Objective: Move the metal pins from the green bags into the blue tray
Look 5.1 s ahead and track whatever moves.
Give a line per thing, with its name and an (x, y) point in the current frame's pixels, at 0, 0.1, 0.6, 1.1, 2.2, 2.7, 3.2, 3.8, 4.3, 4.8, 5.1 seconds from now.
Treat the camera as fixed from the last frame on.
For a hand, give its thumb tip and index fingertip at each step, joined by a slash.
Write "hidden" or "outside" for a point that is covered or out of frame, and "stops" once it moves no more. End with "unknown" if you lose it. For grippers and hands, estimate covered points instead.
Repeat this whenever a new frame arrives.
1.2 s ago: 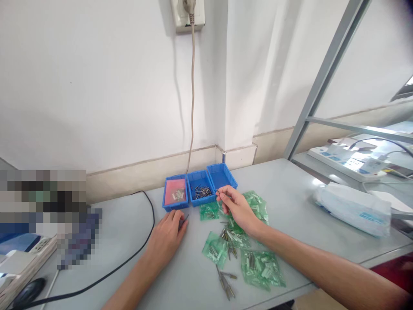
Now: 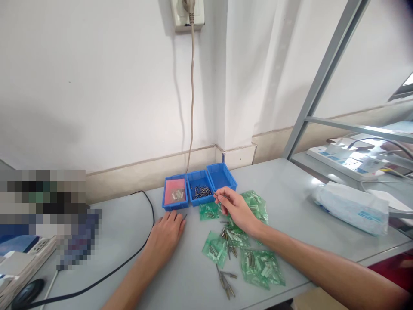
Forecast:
thin metal pin: (218, 195) (217, 195) (218, 195) (220, 198) (218, 195) (220, 198) (215, 198) (213, 203) (213, 206) (216, 196) (218, 196)
right hand: (218, 195)/(217, 198) (218, 195)/(217, 197) (218, 194)/(217, 196) (215, 199)/(216, 200) (217, 193)/(216, 201) (213, 202)/(218, 202) (215, 199)/(214, 202) (212, 205)/(214, 206) (211, 207)/(214, 208) (217, 195)/(222, 207) (217, 193)/(223, 206)

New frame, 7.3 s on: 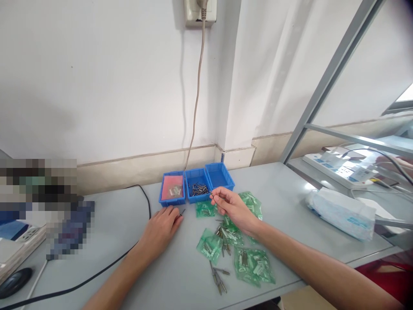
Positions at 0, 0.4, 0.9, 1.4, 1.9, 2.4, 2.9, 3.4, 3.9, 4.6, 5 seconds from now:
thin metal pin: (214, 194) (214, 193) (210, 200) (210, 200) (214, 199) (213, 189) (212, 205) (211, 196) (213, 191) (204, 189) hidden
thin metal pin: (183, 212) (183, 212) (183, 212) (183, 211) (183, 211) (183, 212) (183, 212) (183, 212) (183, 211) (186, 215) (193, 219)
left hand: (181, 217)/(177, 222) (181, 217)/(177, 222) (181, 217)/(176, 222) (181, 217)/(177, 222) (181, 217)/(177, 222) (181, 217)/(177, 223) (181, 216)/(177, 222) (181, 217)/(177, 222) (181, 217)/(177, 222) (181, 217)/(180, 220) (186, 220)/(185, 223)
right hand: (214, 195)/(213, 198) (215, 194)/(212, 198) (216, 196)/(207, 199) (214, 199)/(210, 202) (211, 200)/(213, 199) (215, 193)/(212, 196) (210, 205)/(209, 205) (212, 198)/(211, 201) (215, 194)/(212, 197) (214, 199)/(205, 190) (205, 224)/(199, 224)

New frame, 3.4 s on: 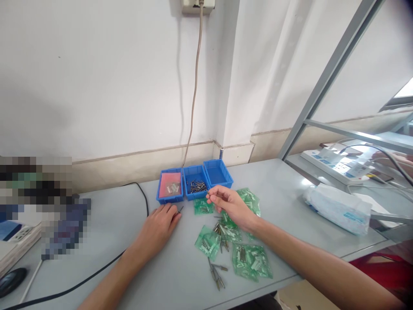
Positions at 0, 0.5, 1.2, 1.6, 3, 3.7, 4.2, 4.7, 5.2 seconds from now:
thin metal pin: (209, 193) (210, 188) (201, 186) hidden hidden hidden hidden hidden hidden
thin metal pin: (181, 209) (181, 208) (184, 212) (191, 216) (211, 195) (210, 189) (211, 192) (207, 198) (212, 187)
left hand: (179, 214)/(175, 219) (179, 214)/(174, 220) (179, 214)/(178, 217) (183, 218)/(183, 221) (181, 213)/(181, 214) (179, 221)/(168, 220) (178, 216)/(176, 217) (182, 218)/(181, 216) (182, 218)/(181, 217)
right hand: (210, 195)/(209, 198) (213, 191)/(210, 194) (212, 196)/(203, 187) (203, 221)/(197, 221) (210, 195)/(209, 193) (212, 192)/(211, 192) (211, 194)/(210, 195) (209, 199)/(207, 200) (214, 192)/(213, 198)

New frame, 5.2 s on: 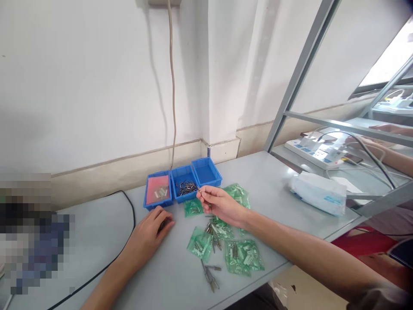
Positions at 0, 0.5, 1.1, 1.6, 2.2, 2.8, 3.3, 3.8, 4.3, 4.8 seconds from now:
thin metal pin: (199, 188) (199, 200) (198, 196) (200, 190) (201, 197) (200, 192) (200, 192) (195, 196) (193, 190) hidden
left hand: (173, 223)/(172, 222) (173, 224)/(172, 222) (173, 223)/(172, 221) (173, 224)/(173, 221) (173, 223)/(173, 222) (173, 224)/(173, 222) (172, 223)/(172, 221) (170, 222)/(160, 227) (172, 222)/(166, 226) (176, 224)/(173, 224)
right hand: (202, 193)/(202, 199) (198, 202)/(199, 203) (199, 197)/(200, 199) (202, 191)/(202, 196) (199, 198)/(202, 197) (201, 193)/(202, 199) (199, 195)/(200, 196) (199, 197)/(199, 197) (203, 193)/(197, 195) (191, 224)/(194, 217)

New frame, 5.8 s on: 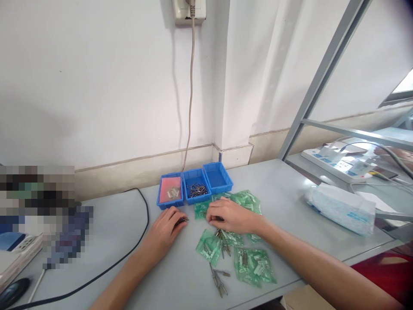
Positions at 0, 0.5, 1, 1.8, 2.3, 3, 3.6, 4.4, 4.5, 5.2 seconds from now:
thin metal pin: hidden hidden (213, 219) (215, 206) (204, 203) (209, 199) stops
left hand: (185, 223)/(186, 220) (183, 221)/(182, 221) (183, 221)/(183, 221) (183, 221)/(183, 221) (181, 220)/(184, 216) (179, 218)/(183, 216) stops
right hand: (214, 220)/(213, 226) (211, 225)/(214, 228) (216, 221)/(214, 226) (214, 208)/(216, 207) (209, 205)/(215, 207) (209, 200)/(208, 204) stops

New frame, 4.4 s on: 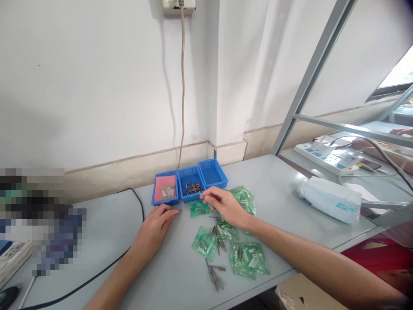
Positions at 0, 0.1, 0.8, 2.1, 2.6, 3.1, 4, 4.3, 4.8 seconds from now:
small bunch of metal pins: (175, 212) (175, 212) (176, 213) (175, 214) (174, 214) (172, 217) (170, 220) stops

